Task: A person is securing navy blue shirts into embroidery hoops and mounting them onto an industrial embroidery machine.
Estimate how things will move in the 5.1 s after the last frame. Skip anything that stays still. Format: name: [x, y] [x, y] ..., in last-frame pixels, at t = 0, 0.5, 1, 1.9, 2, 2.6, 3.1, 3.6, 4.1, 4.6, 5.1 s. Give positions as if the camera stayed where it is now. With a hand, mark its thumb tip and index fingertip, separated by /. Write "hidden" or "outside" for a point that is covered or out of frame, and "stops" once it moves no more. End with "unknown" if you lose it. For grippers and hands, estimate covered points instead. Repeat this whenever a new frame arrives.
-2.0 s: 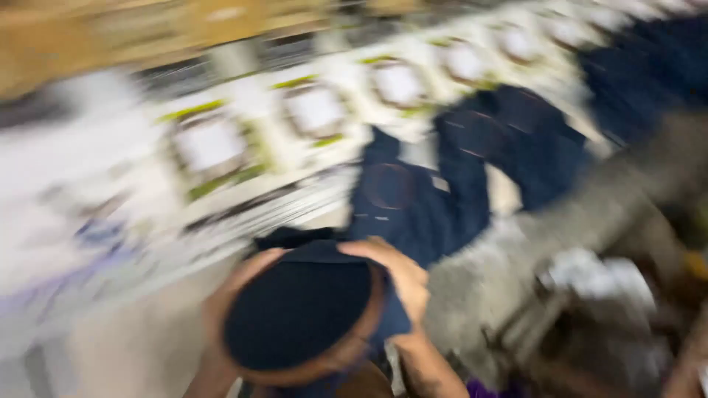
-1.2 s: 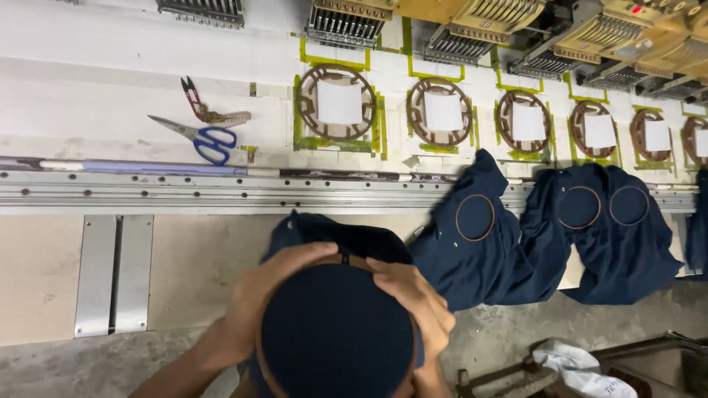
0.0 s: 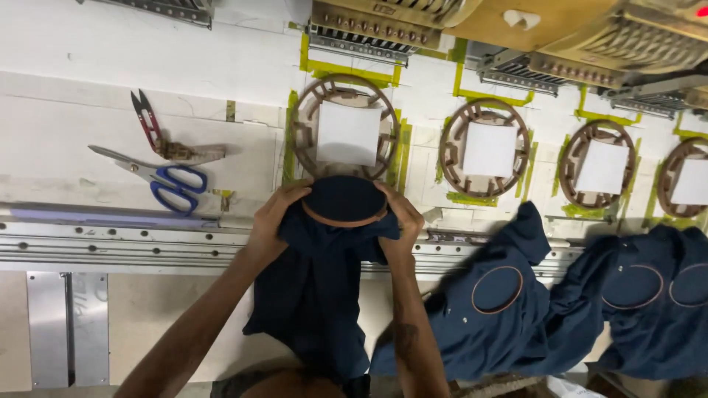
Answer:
navy shirt with embroidery hoop: [321, 254] [318, 258] [317, 227] [320, 238] [323, 235] [313, 273] [303, 298] [298, 360] outside [294, 326] [328, 258]
left hand: [313, 208]/[313, 186] [306, 186]/[309, 166] [310, 126]/[307, 133] [288, 171]/[269, 143] [341, 298]/[334, 284] [282, 356]/[295, 366] [236, 351]/[250, 342] [166, 304]/[147, 312] outside [269, 301]/[273, 270] [340, 138]/[332, 108]
right hand: [375, 193]/[377, 183] [372, 185]/[375, 173] [370, 158]/[383, 124] [412, 165]/[440, 157] [357, 202]/[394, 166] [326, 391]/[339, 333] [288, 372]/[298, 341] [366, 381]/[430, 345] [494, 312]/[511, 294] [374, 314]/[383, 290] [374, 146]/[391, 123]

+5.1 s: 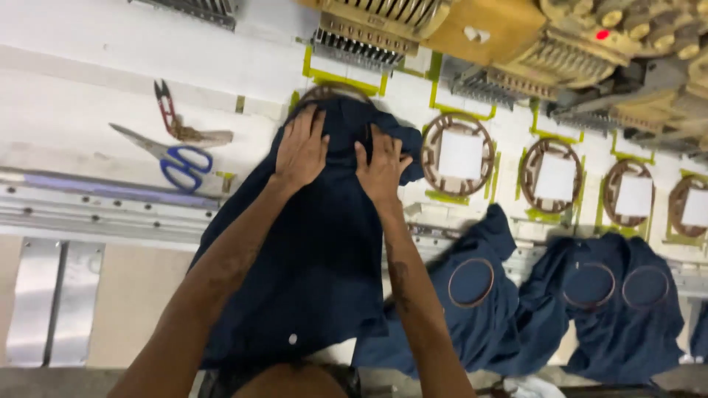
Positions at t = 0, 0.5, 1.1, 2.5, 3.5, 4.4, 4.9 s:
navy shirt with embroidery hoop: [313, 238] [309, 224] [313, 217] [304, 215] [312, 214] [314, 216] [312, 208]
left hand: [329, 135]/[323, 110] [340, 109]/[331, 86] [346, 91]/[330, 72] [306, 77]/[308, 58] [315, 187]/[295, 115] [364, 159]/[380, 141] [376, 183]/[382, 159]
right hand: [358, 143]/[372, 124] [365, 109]/[364, 100] [375, 96]/[379, 98] [361, 110]/[367, 92] [351, 166]/[391, 112] [422, 157]/[428, 140] [379, 132]/[391, 109]

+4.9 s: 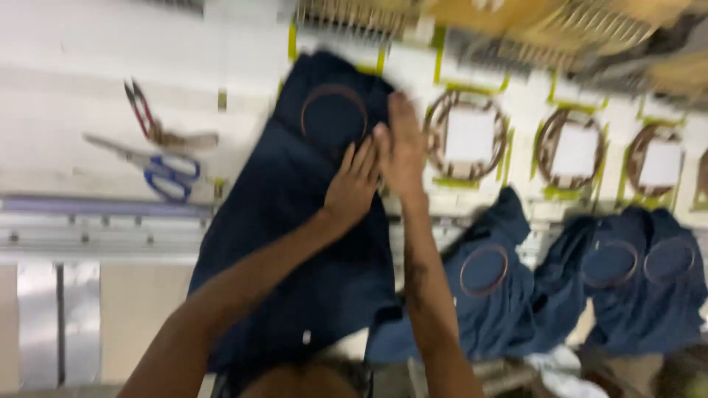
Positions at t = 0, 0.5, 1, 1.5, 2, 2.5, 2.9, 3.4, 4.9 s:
navy shirt with embroidery hoop: [310, 216] [317, 213] [317, 220] [314, 221] [311, 218] [313, 218] [319, 218] [310, 219] [301, 230]
navy shirt with embroidery hoop: [476, 287] [476, 287] [476, 287] [476, 287] [476, 287] [476, 287] [476, 287] [476, 287] [469, 305]
left hand: [379, 178]/[384, 153] [336, 156]/[299, 91] [330, 176]/[290, 98] [322, 174]/[286, 98] [322, 174]/[285, 98] [323, 166]/[286, 99] [326, 161]/[277, 104] [316, 158]/[277, 105] [294, 290]/[294, 255]
right hand: [378, 125]/[390, 97] [362, 121]/[381, 90] [368, 141]/[395, 111] [389, 136]/[413, 125] [405, 137]/[412, 138] [361, 123]/[390, 88] [360, 156]/[391, 122] [279, 121]/[282, 91] [501, 248]/[521, 226]

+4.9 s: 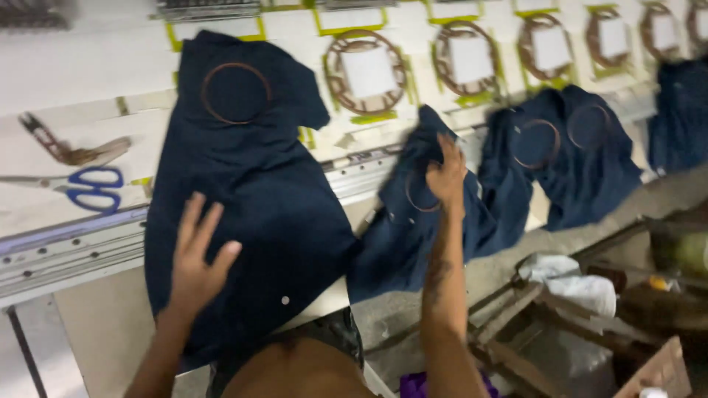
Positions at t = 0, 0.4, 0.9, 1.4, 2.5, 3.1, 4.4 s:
navy shirt with embroidery hoop: [415, 216] [452, 247] [607, 242] [550, 230] [526, 225] [530, 244] [575, 261]
left hand: [235, 244]/[220, 208] [370, 248]/[377, 234] [560, 247]/[553, 225] [538, 222]/[537, 217] [502, 232]/[499, 249] [520, 264]/[484, 220] [549, 263]/[556, 244]
right hand: [431, 162]/[437, 134] [501, 197]/[502, 195] [658, 205]/[647, 200] [548, 217]/[548, 213] [510, 228]/[509, 233] [508, 218]/[509, 221] [571, 230]/[552, 216]

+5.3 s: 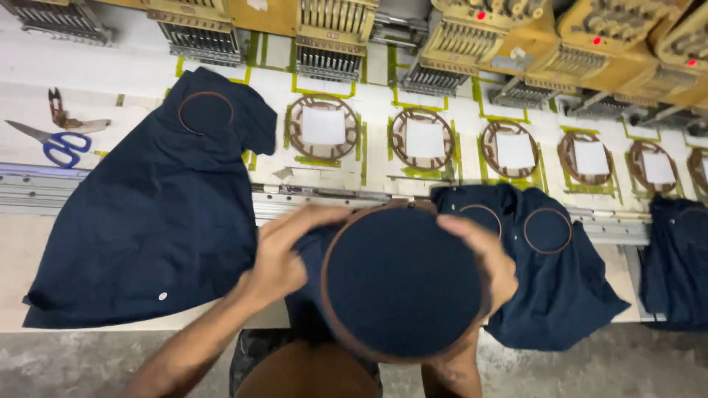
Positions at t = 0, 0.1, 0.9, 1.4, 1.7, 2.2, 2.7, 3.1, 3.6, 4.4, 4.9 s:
navy shirt with embroidery hoop: [382, 282] [378, 292] [305, 194] [306, 196] [308, 197] [307, 191] [310, 193] [311, 198] [321, 185] [333, 193] [325, 186]
left hand: [332, 232]/[346, 212] [309, 253]/[326, 225] [294, 144]/[296, 127] [283, 134]/[298, 113] [297, 117]/[292, 125] [298, 116]/[296, 121] [308, 131]/[301, 107] [311, 135]/[301, 106] [323, 259]/[311, 229] [333, 249]/[315, 228] [234, 222]/[247, 191]
right hand: [445, 266]/[447, 224] [453, 247]/[440, 224] [340, 151]/[340, 135] [352, 149]/[348, 132] [351, 137]/[350, 134] [344, 132]/[339, 128] [329, 131]/[344, 114] [329, 143]/[345, 114] [403, 143]/[404, 139] [419, 202]/[419, 180] [413, 217]/[399, 193]

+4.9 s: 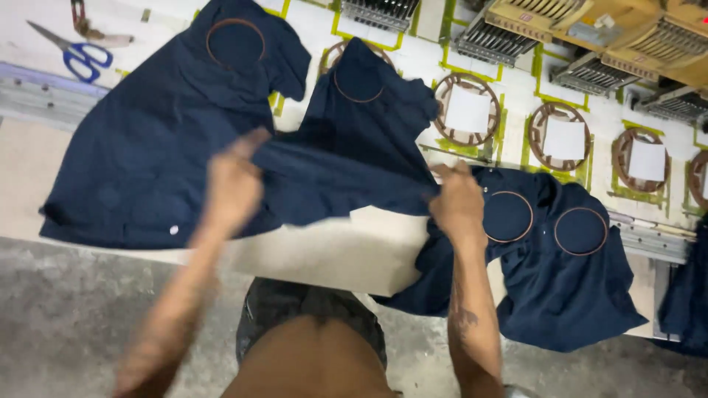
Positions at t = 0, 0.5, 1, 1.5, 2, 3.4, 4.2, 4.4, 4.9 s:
navy shirt with embroidery hoop: [352, 149] [355, 140] [350, 157] [340, 174] [346, 166] [342, 147] [349, 146] [349, 146] [346, 133]
left hand: [249, 173]/[267, 141] [230, 145]/[233, 114] [186, 191]/[225, 180] [365, 127]/[363, 109] [358, 83]/[357, 67] [351, 47]/[352, 25] [363, 20]/[347, 26] [359, 11]/[345, 29] [348, 15]/[347, 10]
right hand: [440, 199]/[430, 171] [449, 170]/[458, 138] [485, 241]/[471, 200] [363, 138]/[369, 113] [372, 82]/[381, 49] [385, 52]/[389, 53] [394, 40]/[394, 41] [391, 43]/[394, 53] [393, 61]/[402, 41]

